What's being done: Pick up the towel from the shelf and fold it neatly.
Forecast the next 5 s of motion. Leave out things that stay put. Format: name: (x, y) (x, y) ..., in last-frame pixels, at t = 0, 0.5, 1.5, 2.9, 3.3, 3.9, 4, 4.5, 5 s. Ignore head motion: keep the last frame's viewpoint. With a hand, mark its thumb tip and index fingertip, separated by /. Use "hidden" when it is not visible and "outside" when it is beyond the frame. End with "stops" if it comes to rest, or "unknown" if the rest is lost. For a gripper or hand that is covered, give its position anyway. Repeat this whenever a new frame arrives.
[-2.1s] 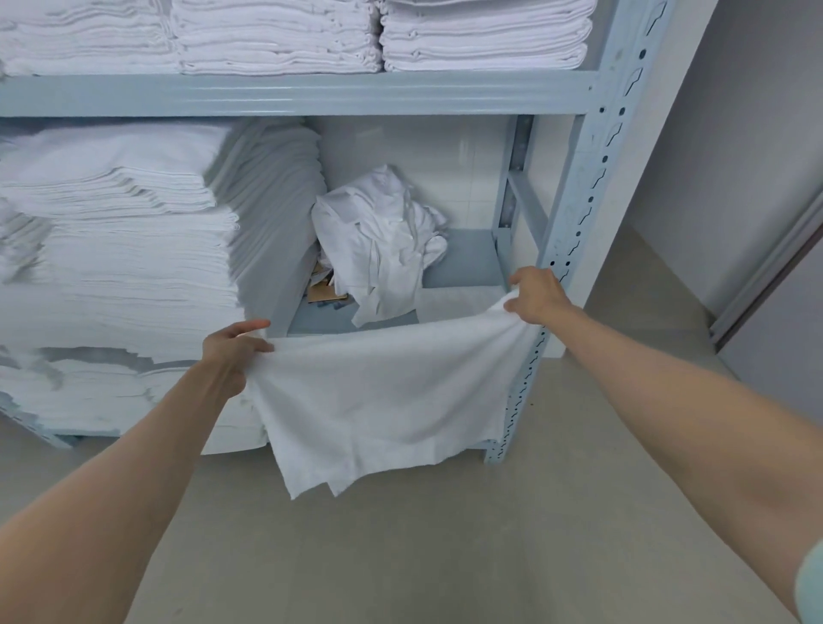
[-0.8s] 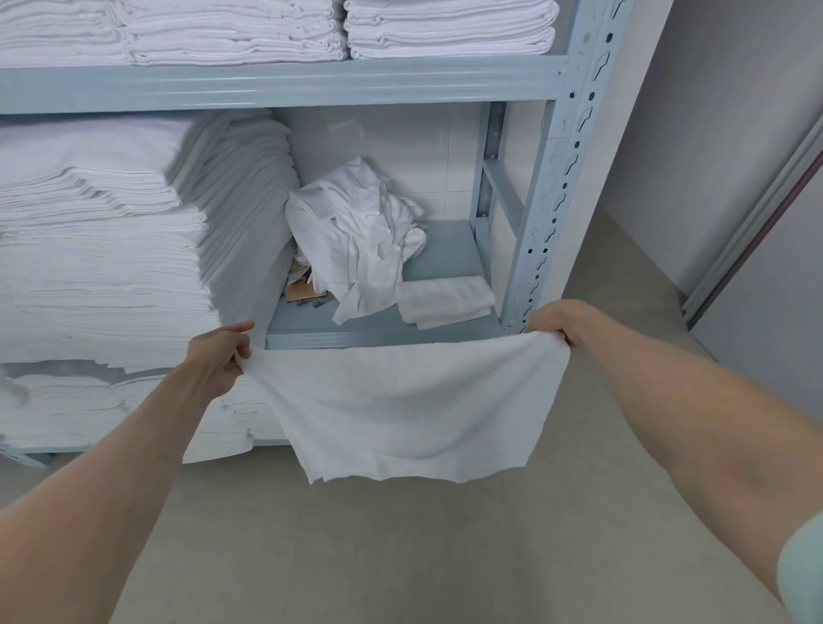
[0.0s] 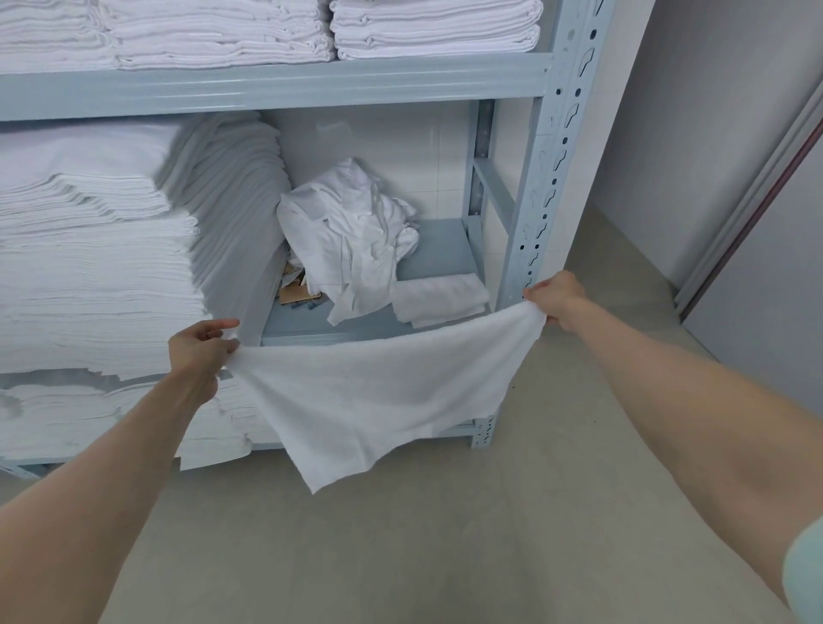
white towel: (379, 389) (386, 392) (390, 378) (401, 377) (412, 398) (415, 380) (419, 364) (390, 358) (390, 365)
left hand: (241, 345)/(236, 320) (235, 342)/(225, 317) (268, 333)/(248, 352) (389, 288)/(395, 293) (393, 327)/(399, 308) (337, 316)/(340, 301) (339, 314)/(342, 299) (369, 287)/(387, 273) (347, 350)/(339, 328)
right hand: (522, 291)/(531, 295) (491, 316)/(500, 304) (521, 309)/(547, 320) (405, 295)/(402, 296) (392, 309)/(418, 315) (451, 306)/(477, 301) (457, 301)/(486, 289) (405, 322)/(405, 271) (335, 270)/(362, 274)

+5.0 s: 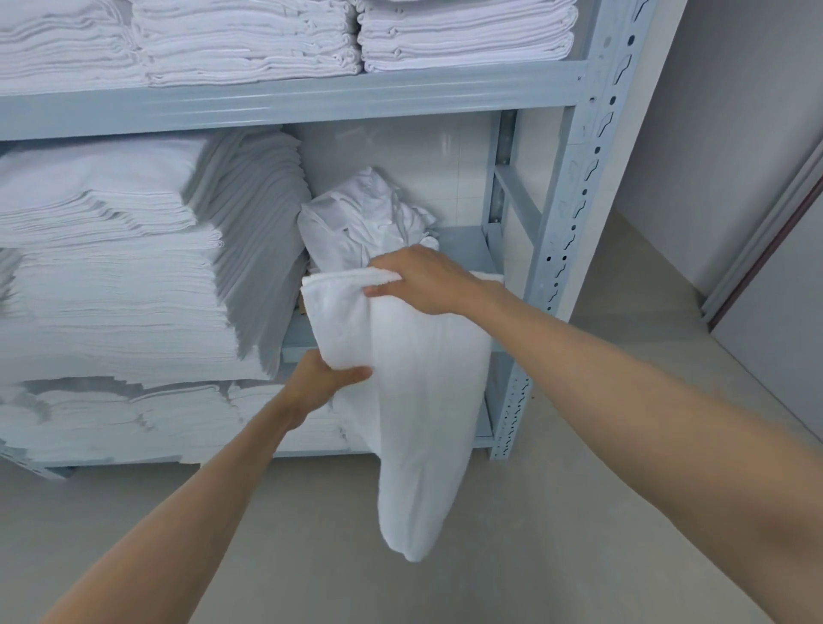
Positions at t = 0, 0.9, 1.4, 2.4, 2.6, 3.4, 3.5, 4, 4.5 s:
white towel: (418, 386) (386, 412) (384, 366) (417, 364) (419, 350) (407, 357) (409, 360) (420, 360) (413, 364)
left hand: (373, 370)/(364, 346) (340, 293)/(352, 299) (300, 296)/(324, 309) (375, 342)/(363, 317) (380, 330)/(356, 318) (335, 280)/(364, 304) (323, 285)/(361, 304) (359, 332)/(371, 331) (344, 313)/(363, 330)
right hand: (364, 289)/(391, 292) (416, 384)/(419, 405) (439, 301)/(442, 303) (472, 347)/(470, 321) (481, 328)/(490, 324) (459, 314)/(449, 330) (461, 311)/(449, 328) (482, 293)/(462, 321) (469, 329)/(467, 328)

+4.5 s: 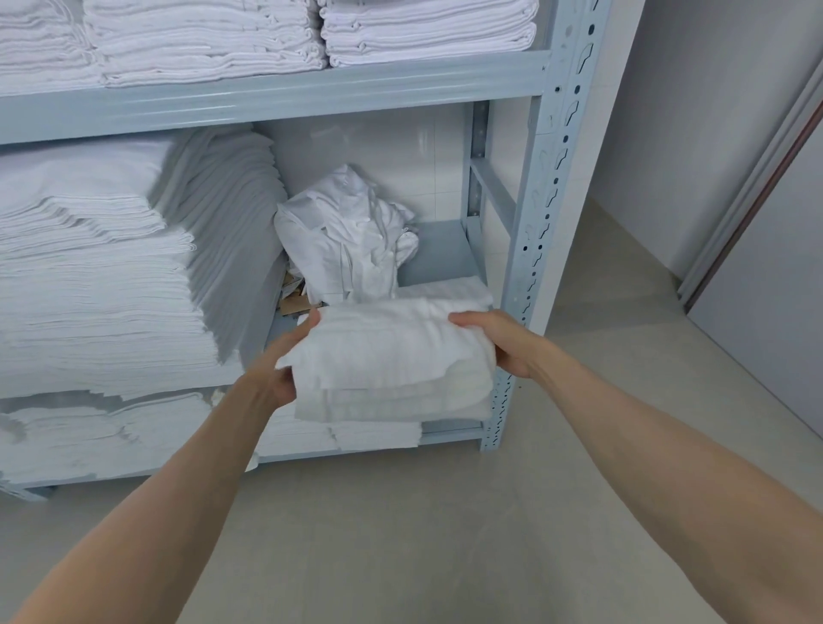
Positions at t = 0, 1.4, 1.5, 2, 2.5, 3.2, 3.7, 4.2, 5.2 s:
white towel: (392, 358) (384, 327) (379, 323) (414, 316) (432, 280) (437, 288) stops
left hand: (320, 311)/(341, 327) (315, 333)/(328, 327) (307, 324)/(322, 314) (377, 307)/(378, 311) (396, 270)/(395, 277) (417, 273)/(411, 257) (417, 275)/(413, 260) (338, 257)/(336, 261) (344, 265)/(344, 275)
right hand: (446, 321)/(445, 320) (463, 320)/(447, 317) (470, 298)/(441, 310) (461, 310)/(457, 310) (473, 261)/(477, 261) (462, 265)/(464, 247) (451, 272)/(456, 260) (377, 254)/(380, 249) (361, 244)/(359, 246)

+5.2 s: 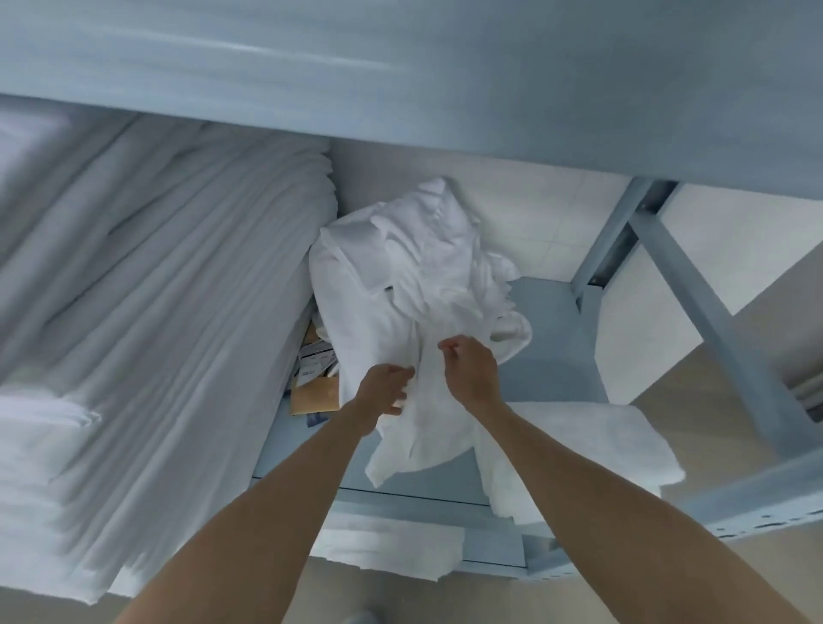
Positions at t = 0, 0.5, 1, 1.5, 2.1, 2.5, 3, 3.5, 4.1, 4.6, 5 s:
white towel: (431, 341) (441, 377) outside outside outside outside outside outside outside outside outside
left hand: (412, 372)/(406, 379) (406, 349)/(439, 379) outside outside outside unknown
right hand: (452, 343)/(444, 342) (426, 494)/(407, 467) (462, 608)/(429, 583) outside outside outside outside outside outside outside outside

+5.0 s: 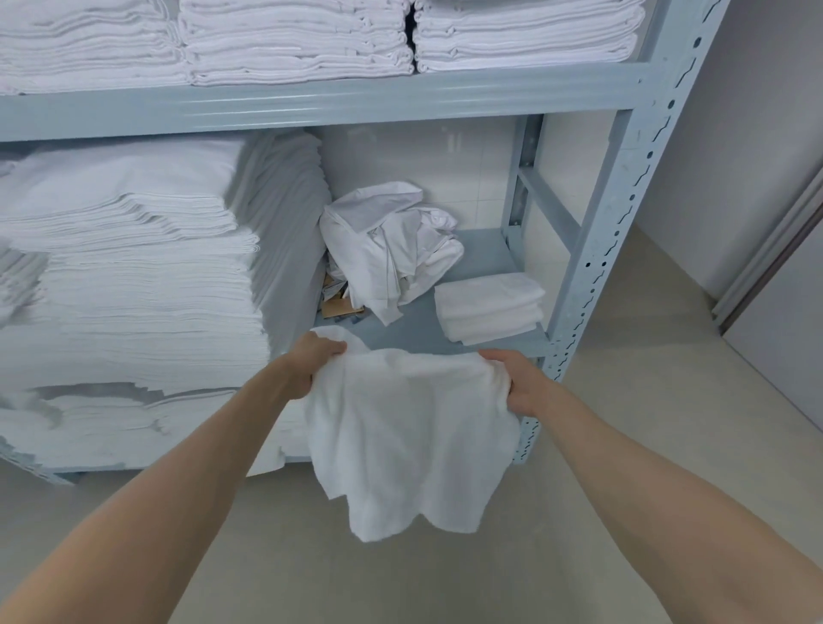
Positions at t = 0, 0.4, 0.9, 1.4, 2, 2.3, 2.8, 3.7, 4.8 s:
white towel: (409, 431) (409, 412) (421, 428) (429, 457) (435, 464) (435, 454) (445, 447) (432, 442) (455, 442)
left hand: (345, 347)/(340, 348) (298, 345)/(288, 357) (302, 377)/(309, 366) (311, 379)/(307, 374) (302, 387)/(321, 386) (306, 383)/(324, 381) (333, 400)/(329, 374) (309, 373)/(300, 372) (444, 348)/(441, 375)
right hand: (474, 355)/(466, 363) (517, 327)/(518, 320) (535, 356)/(542, 351) (546, 375)/(558, 374) (586, 392)/(588, 396) (586, 378)/(586, 385) (585, 433)/(573, 405) (577, 402)/(571, 397) (460, 354)/(451, 362)

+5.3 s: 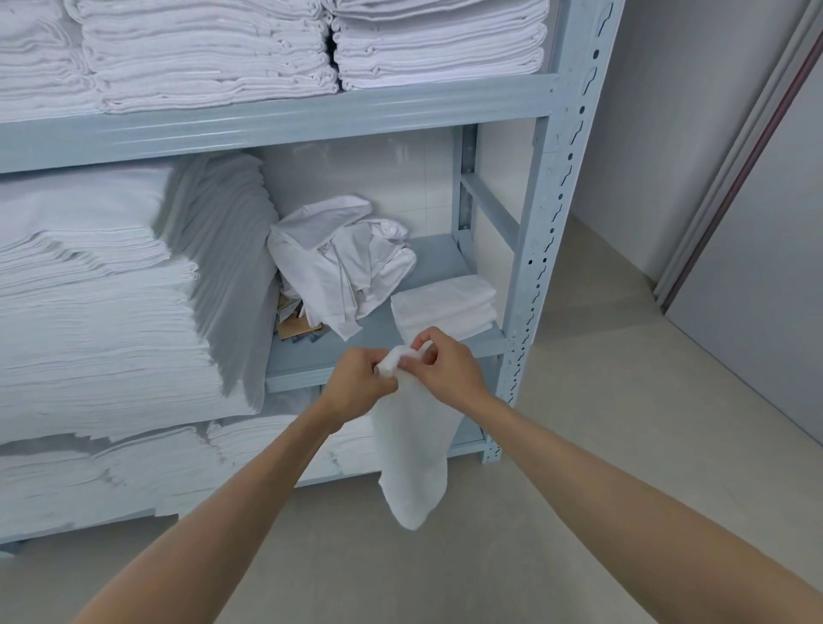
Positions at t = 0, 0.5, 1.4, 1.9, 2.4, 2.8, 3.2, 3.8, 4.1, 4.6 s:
white towel: (414, 437) (385, 463) (373, 441) (416, 407) (423, 426) (413, 442) (415, 414) (463, 404) (467, 395) (484, 402)
left hand: (395, 385)/(400, 377) (349, 383)/(364, 371) (361, 363)/(344, 327) (381, 423)/(375, 414) (417, 353)/(423, 359) (365, 350)/(373, 357) (347, 341)/(362, 355) (405, 357)/(409, 355) (419, 332)/(398, 342) (436, 358)/(431, 337)
right hand: (398, 360)/(414, 352) (444, 425)/(442, 401) (375, 355)/(393, 361) (364, 342)/(403, 337) (467, 333)/(485, 341) (465, 392)/(448, 406) (463, 347)/(448, 362) (517, 313)/(510, 323) (535, 307)/(534, 304) (535, 351)/(534, 345)

